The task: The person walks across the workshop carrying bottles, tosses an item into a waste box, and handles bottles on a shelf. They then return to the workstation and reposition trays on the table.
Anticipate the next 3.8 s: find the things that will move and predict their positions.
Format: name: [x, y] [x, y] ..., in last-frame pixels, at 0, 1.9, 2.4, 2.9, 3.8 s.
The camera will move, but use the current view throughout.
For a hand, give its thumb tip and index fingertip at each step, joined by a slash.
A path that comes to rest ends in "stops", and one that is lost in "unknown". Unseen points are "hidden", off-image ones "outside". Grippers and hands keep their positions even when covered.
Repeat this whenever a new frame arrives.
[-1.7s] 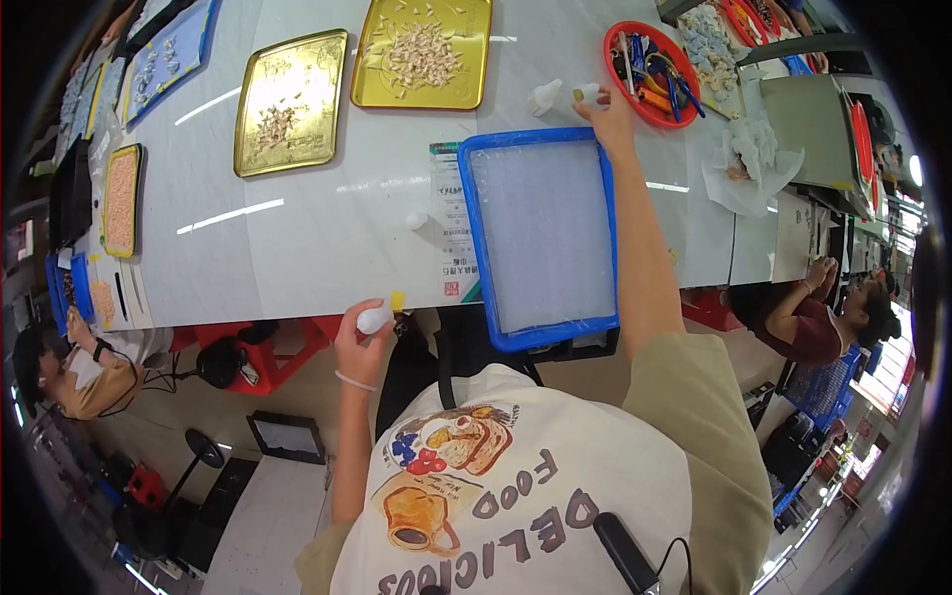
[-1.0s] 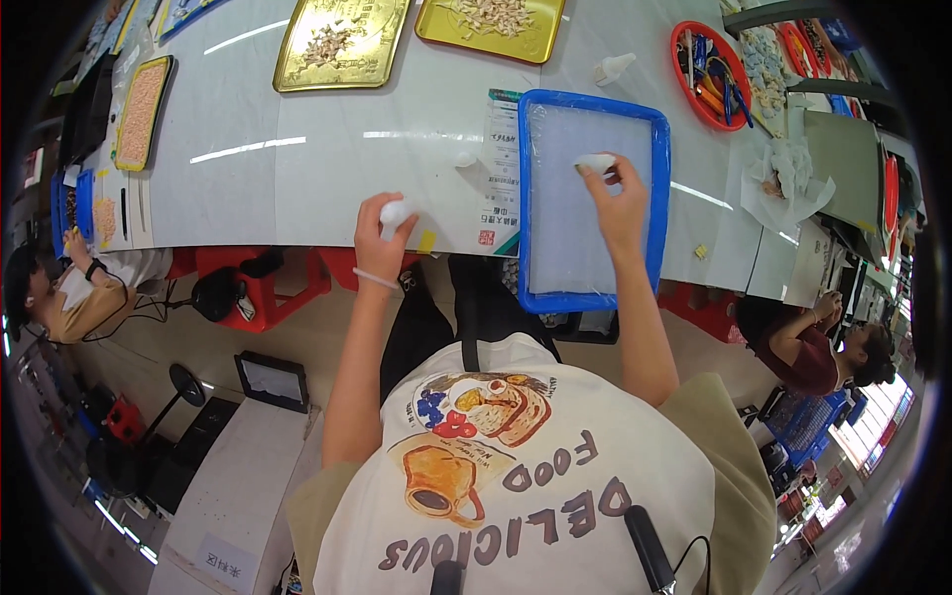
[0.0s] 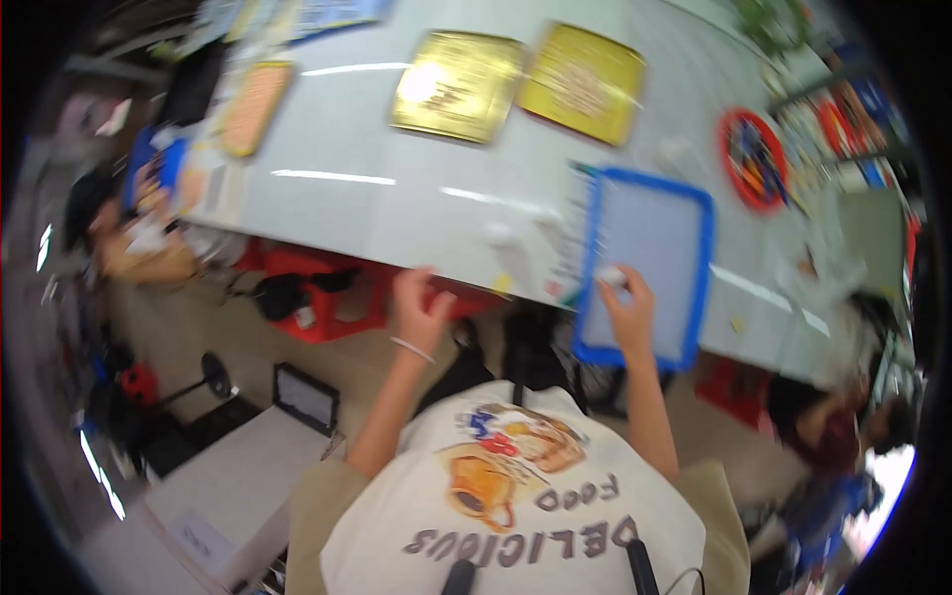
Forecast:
small white glue bottle with yellow label: [608, 275] [222, 429] [181, 374] [139, 330] [107, 319]
left hand: [450, 299]/[433, 271] [345, 463]/[346, 461] [241, 380]/[245, 379] [215, 380]/[217, 379] [180, 364]/[183, 366]
right hand: [605, 284]/[613, 271] [225, 431]/[221, 425] [182, 376]/[179, 371] [139, 333]/[139, 330] [107, 321]/[107, 320]

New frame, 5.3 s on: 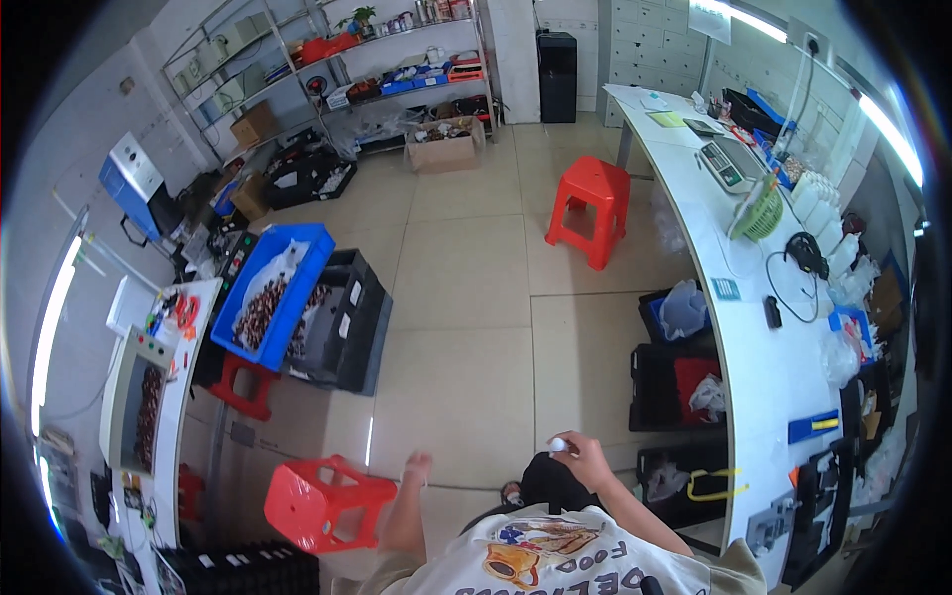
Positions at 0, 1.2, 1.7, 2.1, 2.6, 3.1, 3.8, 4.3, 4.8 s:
small white glue bottle with yellow label: [558, 445] [448, 153] [441, 118] [435, 113] hidden hidden hidden hidden hidden
left hand: [419, 468]/[418, 470] [391, 217]/[392, 219] [382, 218]/[384, 222] [371, 186]/[374, 190] [382, 165]/[385, 168] [473, 164]/[475, 167] [531, 173]/[530, 175] [540, 215]/[539, 219] [589, 338]/[587, 337]
right hand: [541, 458]/[541, 445] [444, 156]/[446, 154] [438, 119]/[441, 119] [432, 113]/[436, 114] [436, 116]/[435, 115] [426, 132]/[428, 134] [438, 165]/[439, 170] [438, 250]/[439, 257] [472, 361]/[469, 364]

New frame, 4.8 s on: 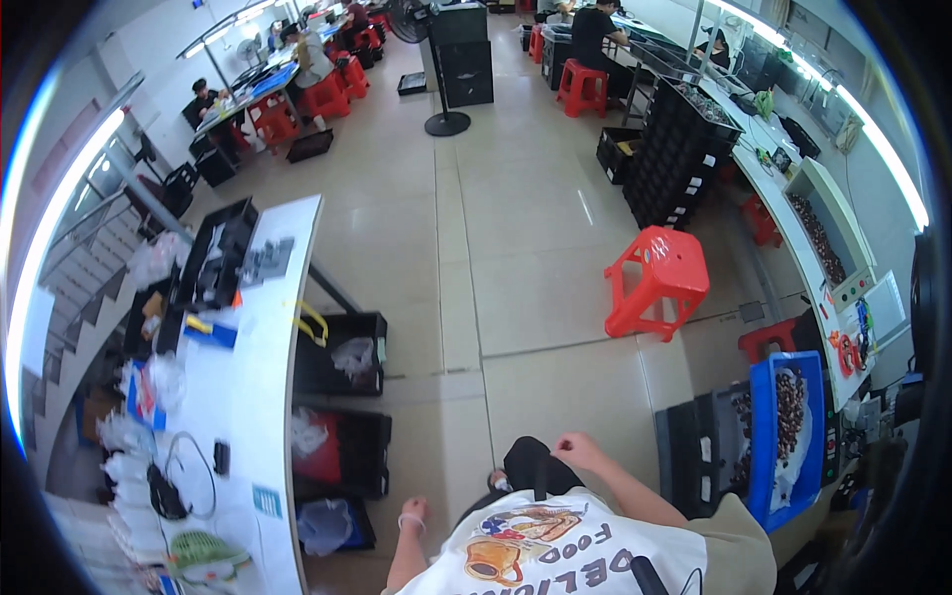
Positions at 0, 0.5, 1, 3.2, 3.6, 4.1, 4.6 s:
left hand: [423, 503]/[425, 504] [395, 346]/[397, 348] [364, 242]/[366, 246] [326, 97]/[326, 99] [343, 78]/[344, 79] [343, 76]/[344, 78] [350, 54]/[350, 55]
right hand: [554, 455]/[558, 452] [471, 257]/[475, 258] [469, 207]/[474, 212] [378, 77]/[379, 77] [385, 69]/[386, 69] [385, 45]/[385, 45] [390, 43]/[390, 43]

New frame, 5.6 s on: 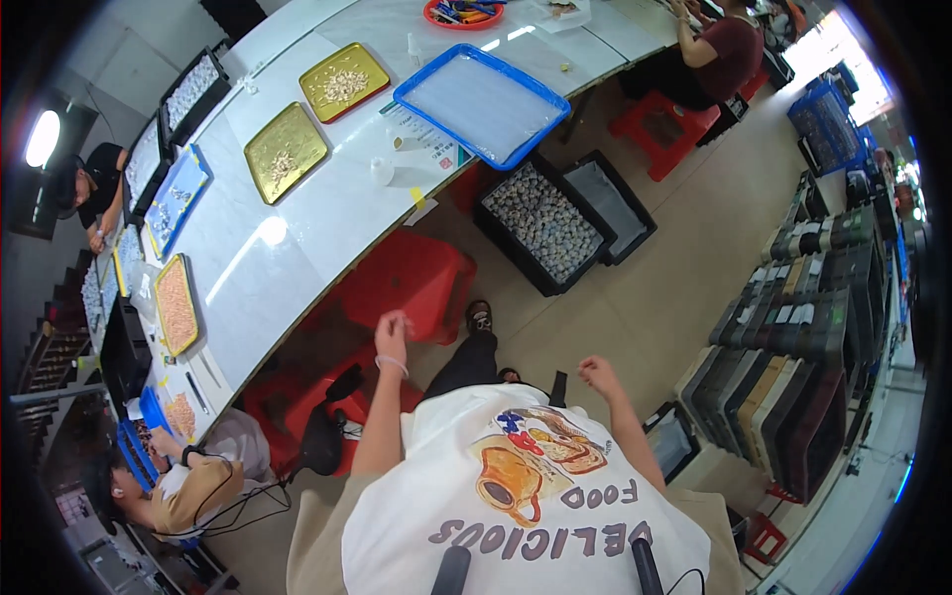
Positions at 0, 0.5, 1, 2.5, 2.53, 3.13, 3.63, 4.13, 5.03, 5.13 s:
larger round white bottle: [382, 171] [382, 171] [386, 173] [373, 208] [370, 211] [415, 296] [463, 274] [499, 293] [434, 273] [436, 261]
small white glue bottle: [405, 144] [405, 144] [428, 148] [428, 162] [430, 163] [467, 218] [531, 217] [561, 227] [516, 229] [519, 224]
left hand: [402, 319]/[404, 314] [402, 197]/[370, 191] [413, 189]/[388, 186] [405, 227]/[389, 223] [403, 231]/[386, 227] [433, 316]/[416, 305] [466, 291]/[449, 278] [497, 308]/[481, 301] [446, 286]/[434, 277] [446, 276]/[434, 267]
right hand: [583, 370]/[583, 368] [547, 254]/[545, 249] [440, 170]/[432, 141] [432, 173]/[429, 166] [436, 176]/[432, 169] [469, 236]/[464, 226] [526, 230]/[523, 218] [559, 240]/[553, 225] [514, 244]/[511, 231] [517, 238]/[516, 225]

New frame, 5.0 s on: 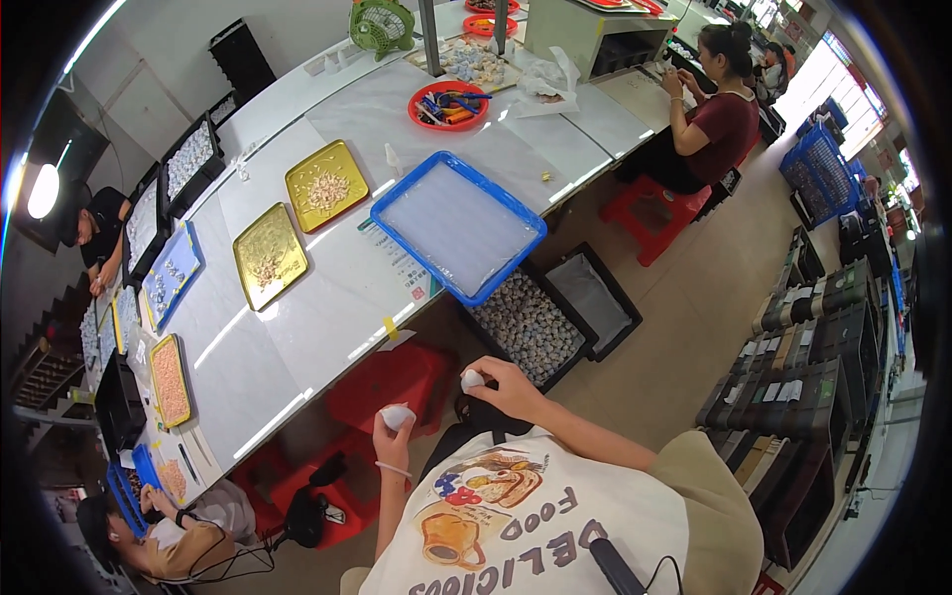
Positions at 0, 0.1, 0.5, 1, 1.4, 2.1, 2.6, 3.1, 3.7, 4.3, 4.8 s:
larger round white bottle: [396, 416] [399, 406] [399, 364] [368, 287] [368, 277] [368, 272] [370, 277] [324, 290] [379, 268] [360, 276] [352, 290]
small white glue bottle: [473, 379] [476, 376] [485, 311] [454, 207] [441, 155] [407, 154] [407, 154] [407, 154] [407, 154] [407, 154] [418, 156]
slim white glue bottle: [391, 156] [391, 156] [391, 156] [391, 156] [391, 156] [391, 156] [386, 164] [347, 333] [368, 435] [351, 299] [342, 316]
left hand: [411, 418]/[401, 408] [412, 409]/[401, 399] [413, 375]/[403, 363] [387, 306]/[376, 298] [384, 299]/[372, 293] [389, 297]/[374, 289] [393, 298]/[369, 285] [384, 372]/[339, 354] [381, 418]/[375, 418] [370, 283]/[353, 276] [368, 297]/[349, 292]
right hand: [471, 393]/[470, 378] [474, 388]/[474, 374] [482, 322]/[485, 310] [450, 219]/[452, 209] [439, 162]/[443, 154] [417, 156]/[417, 142] [393, 149]/[396, 144] [336, 318]/[343, 311] [382, 283]/[375, 260] [372, 287]/[363, 271] [419, 162]/[423, 148]

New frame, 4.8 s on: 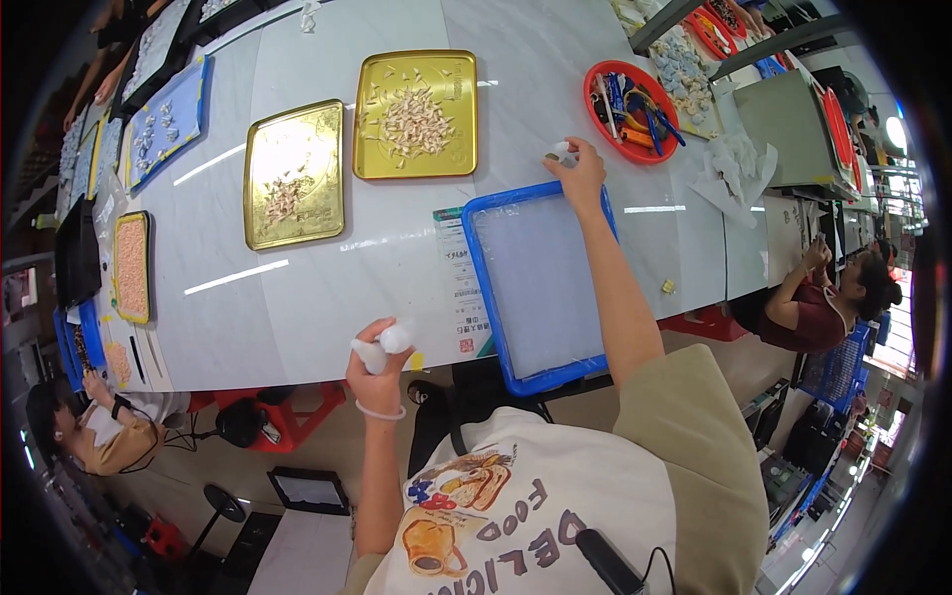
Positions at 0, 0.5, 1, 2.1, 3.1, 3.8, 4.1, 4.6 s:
larger round white bottle: [396, 338] [356, 448] [353, 539] [291, 571] [175, 529] [129, 500] [123, 501] [119, 510]
small white glue bottle: [561, 152] [501, 255] [339, 515] [270, 565] [148, 507] [115, 490] [104, 485] [103, 498]
slim white glue bottle: [369, 354] [346, 454] [354, 539] [300, 572] [182, 533] [134, 503] [128, 504] [123, 513]
left hand: [411, 347]/[389, 327] [371, 449]/[350, 438] [364, 539]/[350, 535] [294, 570]/[292, 569] [175, 528]/[176, 528] [129, 499]/[131, 500] [123, 499]/[125, 501] [118, 508]/[121, 511]
right hand: [555, 157]/[572, 142] [482, 252]/[491, 241] [341, 511]/[337, 505] [278, 563]/[272, 560] [153, 507]/[149, 503] [118, 490]/[116, 488] [107, 485]/[106, 482] [105, 499]/[105, 496]

